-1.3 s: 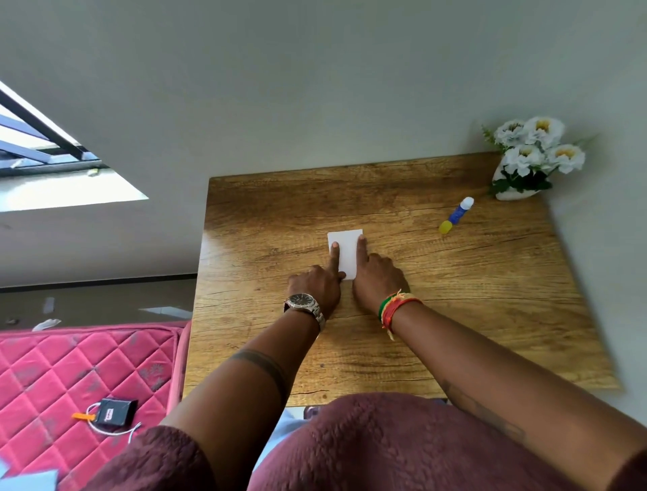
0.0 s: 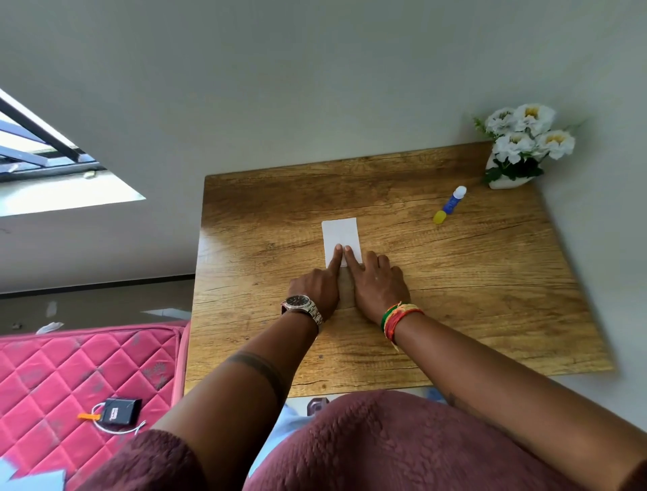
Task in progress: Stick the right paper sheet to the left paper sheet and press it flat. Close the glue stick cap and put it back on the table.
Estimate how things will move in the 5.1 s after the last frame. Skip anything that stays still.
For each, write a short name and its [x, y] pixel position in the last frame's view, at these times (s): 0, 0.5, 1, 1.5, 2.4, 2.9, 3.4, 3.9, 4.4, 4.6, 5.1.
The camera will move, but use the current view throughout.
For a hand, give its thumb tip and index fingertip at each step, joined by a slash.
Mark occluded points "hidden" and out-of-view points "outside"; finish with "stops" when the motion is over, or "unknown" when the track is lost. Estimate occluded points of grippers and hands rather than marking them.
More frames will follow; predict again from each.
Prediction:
white paper sheets stuck together: [342, 241] [342, 241] [341, 242] [361, 217] [384, 175] stops
blue glue stick: [454, 200] [454, 200] [454, 200] [454, 200] [454, 200] [454, 200] [420, 169] [367, 115] [368, 101] [368, 100] [370, 105]
left hand: [332, 276]/[338, 241] [334, 281]/[338, 248] [332, 279]/[338, 246] [342, 247]/[345, 229] [390, 205]/[388, 200] [448, 197]/[449, 189] [427, 167]/[428, 164] [372, 120]/[366, 117] [375, 106]/[364, 98] [372, 107]/[362, 98] [376, 110]/[368, 102]
right hand: [359, 278]/[350, 247] [358, 278]/[353, 246] [364, 277]/[364, 246] [366, 252]/[367, 232] [413, 212]/[411, 210] [449, 209]/[470, 199] [425, 163]/[425, 159] [369, 135]/[357, 135] [360, 131]/[369, 130] [363, 127]/[357, 125] [362, 136]/[366, 136]

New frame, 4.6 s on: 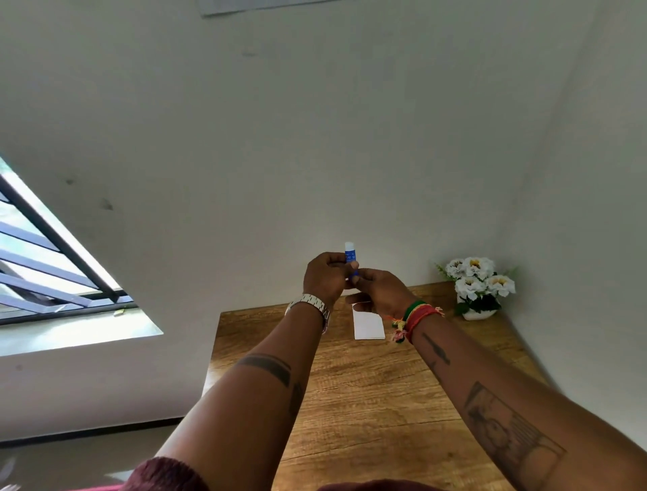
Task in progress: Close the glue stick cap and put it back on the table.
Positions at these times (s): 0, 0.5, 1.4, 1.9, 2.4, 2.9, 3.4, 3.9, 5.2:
blue glue stick: [352, 259] [354, 262] [375, 286] [397, 330] [379, 321] [376, 320] [379, 322] [383, 321] [415, 319]
yellow glue stick cap: hidden hidden hidden [423, 346] [392, 306] [380, 304] [382, 305] [386, 306] [418, 309]
left hand: [354, 265]/[348, 259] [358, 267]/[352, 261] [377, 290]/[372, 284] [400, 335]/[395, 328] [380, 325]/[378, 319] [378, 321]/[375, 318] [380, 321]/[379, 318] [384, 325]/[382, 318] [384, 305]/[385, 302]
right hand: [350, 278]/[345, 275] [349, 284]/[352, 283] [366, 308]/[369, 301] [422, 354]/[417, 342] [397, 308]/[392, 300] [376, 331]/[379, 292] [374, 346]/[381, 291] [378, 338]/[384, 300] [415, 327]/[424, 312]

